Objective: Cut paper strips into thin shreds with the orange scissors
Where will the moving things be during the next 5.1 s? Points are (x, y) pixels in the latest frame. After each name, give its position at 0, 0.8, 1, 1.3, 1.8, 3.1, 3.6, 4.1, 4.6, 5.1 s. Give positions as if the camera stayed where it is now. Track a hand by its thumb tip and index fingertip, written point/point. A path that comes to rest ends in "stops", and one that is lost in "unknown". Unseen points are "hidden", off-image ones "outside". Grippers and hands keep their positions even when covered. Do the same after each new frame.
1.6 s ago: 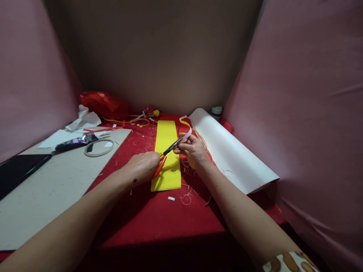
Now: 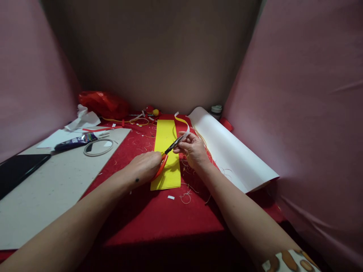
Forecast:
right hand: (178, 144)/(181, 134) (185, 139)/(187, 133) (183, 140)/(186, 133) (181, 141)/(185, 133) (183, 141)/(185, 134) (183, 142)/(184, 135) (183, 140)/(186, 135) stops

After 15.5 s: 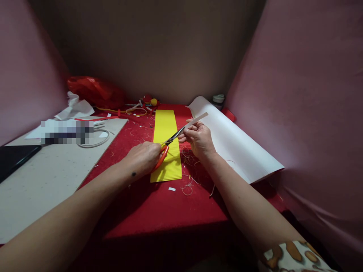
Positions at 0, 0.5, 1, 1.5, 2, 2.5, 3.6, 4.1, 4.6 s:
narrow white and yellow paper strip: (186, 126) (186, 126) (185, 127) (185, 128) (185, 127) (184, 129) (182, 129) (182, 130) (166, 141)

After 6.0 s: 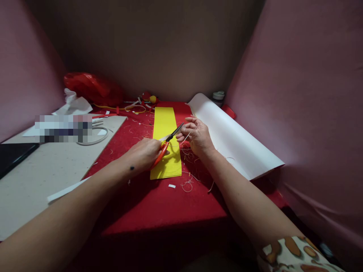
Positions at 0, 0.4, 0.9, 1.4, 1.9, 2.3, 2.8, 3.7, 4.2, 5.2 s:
orange-handled scissors: (167, 140) (149, 122) (131, 97) (144, 102) (155, 119) (158, 119) (142, 113) (128, 106) (140, 109) (166, 117)
narrow white and yellow paper strip: (164, 139) (159, 140) (145, 133) (147, 132) (166, 126) (165, 125) (172, 121) (167, 118) (173, 122) (178, 126)
left hand: (167, 151)/(158, 157) (139, 134)/(137, 134) (126, 111)/(120, 108) (136, 115)/(133, 115) (156, 134)/(152, 132) (156, 132)/(151, 133) (147, 130)/(143, 130) (135, 124)/(134, 119) (148, 128)/(145, 124) unknown
right hand: (182, 129)/(188, 120) (190, 124)/(196, 117) (200, 118)/(205, 112) (202, 119)/(206, 112) (207, 118)/(210, 111) (186, 122)/(185, 119) (196, 114)/(191, 117) (205, 110)/(202, 115) (190, 122)/(193, 120) (186, 125)/(187, 124)

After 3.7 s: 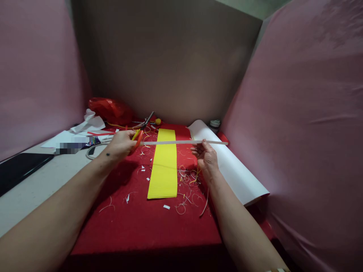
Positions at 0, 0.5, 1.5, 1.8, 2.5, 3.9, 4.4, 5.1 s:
orange-handled scissors: (141, 131) (149, 134) (169, 141) (176, 144) (169, 151) stops
narrow white and yellow paper strip: (170, 142) (175, 146) (179, 150) (185, 148) (189, 147) (196, 145) stops
left hand: (143, 146)/(143, 141) (154, 150)/(151, 146) unknown
right hand: (203, 138)/(200, 142) (189, 147)/(192, 146) (186, 149)/(186, 148) (186, 149)/(187, 149) (187, 149)/(188, 149) (186, 149)/(189, 149) (190, 148)/(193, 147) (188, 148)/(189, 148)

